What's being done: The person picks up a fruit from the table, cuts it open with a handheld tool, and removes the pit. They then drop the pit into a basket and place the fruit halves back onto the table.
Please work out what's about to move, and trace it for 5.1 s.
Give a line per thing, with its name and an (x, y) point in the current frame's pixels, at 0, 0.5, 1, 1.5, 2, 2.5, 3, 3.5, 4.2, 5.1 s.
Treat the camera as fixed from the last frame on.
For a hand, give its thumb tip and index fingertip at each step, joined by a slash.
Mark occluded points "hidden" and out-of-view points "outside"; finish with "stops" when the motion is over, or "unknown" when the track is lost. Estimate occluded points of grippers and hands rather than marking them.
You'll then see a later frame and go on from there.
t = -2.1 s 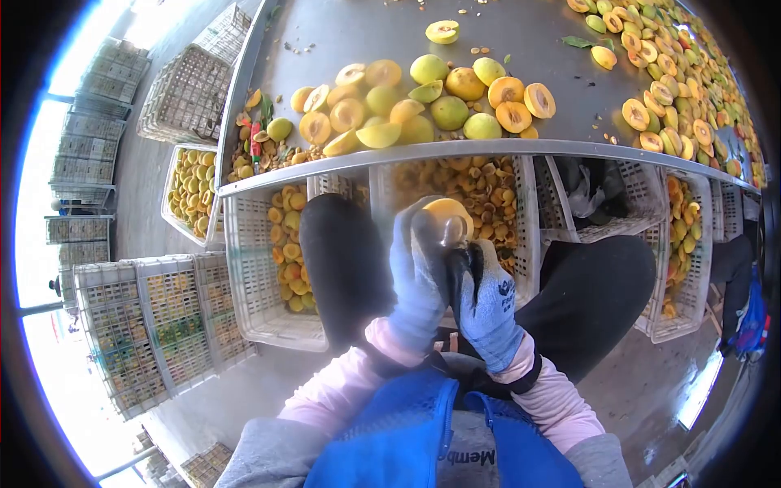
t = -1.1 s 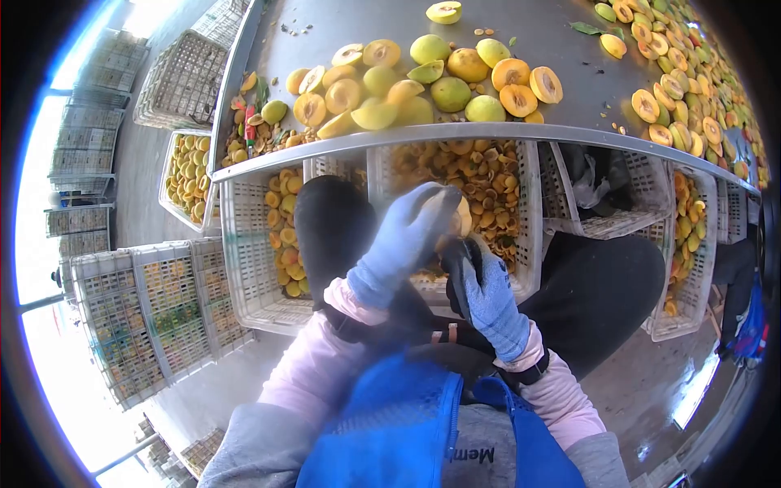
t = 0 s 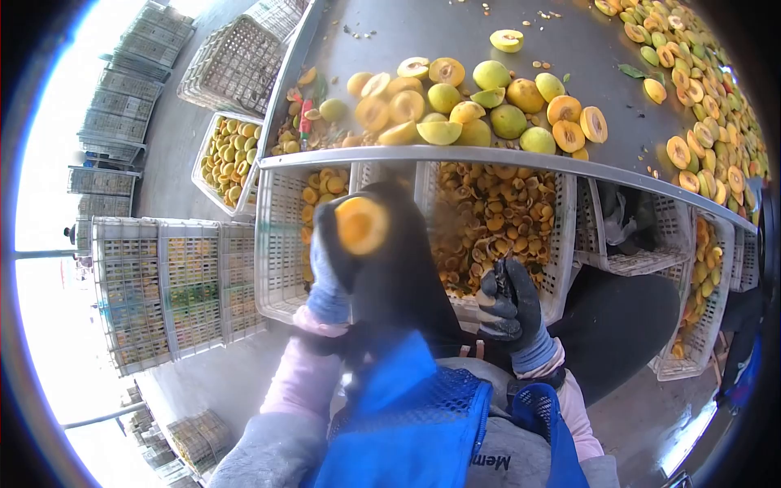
metal pitting tool with black handle: (502, 268) (497, 237) (551, 204) (510, 254) (487, 273) (503, 266) (512, 248) (515, 232) (498, 245) (540, 238)
yellow-green peach half: (439, 132) (455, 123) (516, 212) (501, 228) (489, 248) (501, 241) (338, 213) hidden hidden hidden
pale yellow peach half: (398, 133) (398, 133) (398, 133) (398, 133) (398, 133) (398, 133) (398, 133) (422, 120) (489, 232) (506, 242)
left hand: (339, 212)/(355, 200) (467, 136)/(442, 110) (513, 209)/(512, 185) (492, 224)/(500, 214) (494, 225)/(500, 228) (510, 227)/(509, 225) (339, 205)/(331, 191) (439, 132)/(418, 103) (480, 215)/(487, 210) (498, 247)/(511, 211)
right hand: (514, 263)/(493, 286) (507, 241)/(484, 267) (532, 224)/(519, 217) (502, 276)/(515, 250) (494, 286)/(492, 269) (510, 269)/(491, 301) (525, 252)/(506, 271) (521, 233)/(498, 249) (502, 270)/(504, 253) (518, 264)/(519, 247)

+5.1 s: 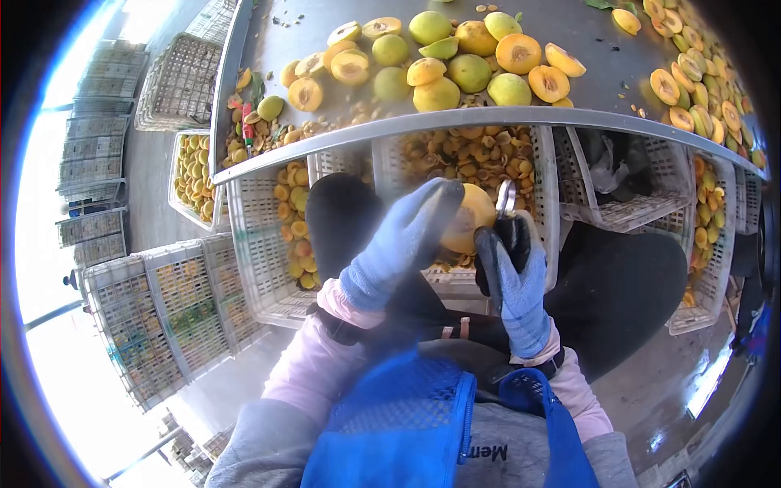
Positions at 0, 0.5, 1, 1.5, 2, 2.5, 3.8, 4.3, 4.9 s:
metal pitting tool with black handle: (504, 210) (507, 200) (466, 241) (463, 249) (456, 249) (452, 255) (488, 249) (459, 227) (451, 220)
pale yellow peach half: (466, 218) (462, 199) (451, 210) (456, 220) (445, 221) (448, 225) (411, 235) hidden hidden
orange peach half: (305, 94) (305, 94) (305, 94) (305, 94) (305, 94) (305, 94) (305, 94) (305, 94) (422, 181)
left hand: (452, 228)/(459, 184) (453, 197)/(458, 168) (444, 197)/(449, 187) (457, 201)/(464, 195) (453, 215)/(450, 192) (459, 219)/(461, 205) (402, 231)/(415, 212) (269, 174)/(251, 162) (422, 174)/(423, 149)
right hand: (480, 245)/(481, 223) (481, 223)/(472, 223) (465, 259)/(472, 241) (464, 270)/(466, 247) (467, 249)/(447, 286) (467, 246)/(454, 281) (497, 247)/(471, 282) (470, 225)/(451, 256) (459, 239)/(456, 226)

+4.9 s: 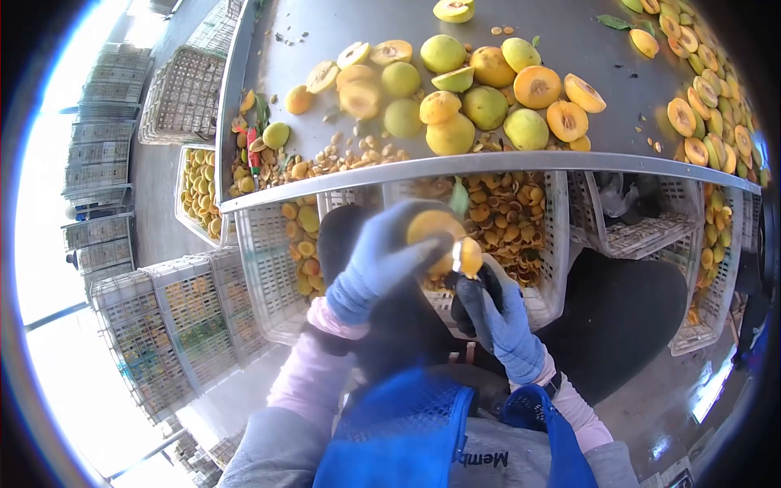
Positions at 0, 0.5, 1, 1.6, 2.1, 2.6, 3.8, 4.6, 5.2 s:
metal pitting tool with black handle: (463, 268) (488, 270) (475, 288) (462, 310) (460, 323) (477, 288) (478, 285) (490, 318) (489, 266)
orange peach half: (436, 238) (437, 270) (444, 291) (458, 292) (463, 297) (295, 257) hidden hidden hidden
green-skinned peach half: (404, 118) (404, 118) (404, 118) (404, 118) (404, 118) (404, 118) (463, 266) (492, 283) (473, 279)
left hand: (437, 233)/(437, 202) (441, 271)/(440, 234) (450, 283)/(457, 253) (455, 276)/(462, 265) (470, 279)/(484, 276) (290, 245)/(287, 231) (460, 263)/(473, 238) (480, 261)/(507, 275) (466, 283)/(469, 264)
right hand: (470, 290)/(468, 273) (491, 281)/(463, 306) (469, 315)/(469, 299) (463, 328)/(468, 301) (476, 318)/(459, 354) (491, 284)/(473, 317) (475, 314)/(481, 286) (517, 308)/(498, 347) (472, 290)/(478, 280)

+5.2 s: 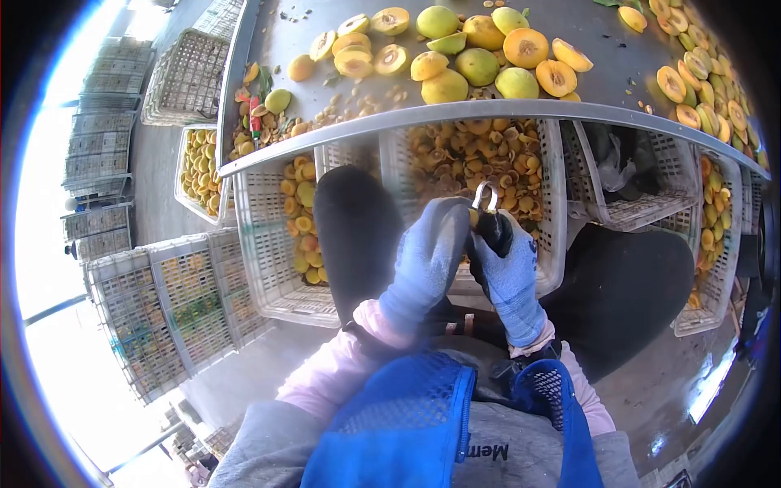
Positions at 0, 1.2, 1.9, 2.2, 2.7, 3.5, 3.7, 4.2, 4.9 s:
metal pitting tool with black handle: (484, 207) (483, 198) (474, 235) (484, 224) (481, 242) (486, 220) (474, 214) (477, 196) (462, 225)
yellow peach half: (354, 62) (442, 149) (473, 209) (474, 201) (484, 211) hidden hidden hidden hidden
small green peach half: (278, 100) (278, 100) (278, 100) (278, 100) (278, 100) (278, 100) (278, 100) (367, 100) (456, 194)
left hand: (461, 218)/(464, 203) (448, 136)/(446, 120) (478, 183)/(477, 191) (478, 179)/(482, 177) (488, 191)/(489, 193) (282, 187)/(264, 184) (275, 130)/(261, 126) (365, 107)/(364, 83) (445, 187)/(452, 169)
right hand: (468, 231)/(474, 223) (488, 220)/(482, 210) (471, 265)/(479, 234) (479, 254)/(489, 222) (480, 257)/(467, 253) (496, 222)/(478, 243) (488, 213)/(466, 239) (491, 197)/(462, 231) (465, 247)/(469, 218)

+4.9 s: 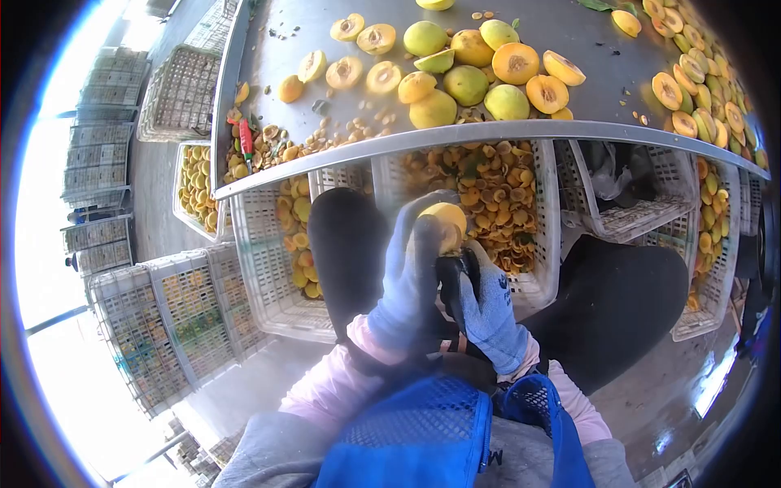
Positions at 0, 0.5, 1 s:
metal pitting tool with black handle: (450, 254) (470, 257) (473, 254)
small green peach half: (443, 226) (461, 232) (466, 229)
left hand: (430, 223)/(439, 200) (460, 235)/(462, 210) (464, 232)/(464, 205)
right hand: (453, 277)/(457, 247) (466, 283)/(466, 256) (467, 279)/(461, 266)

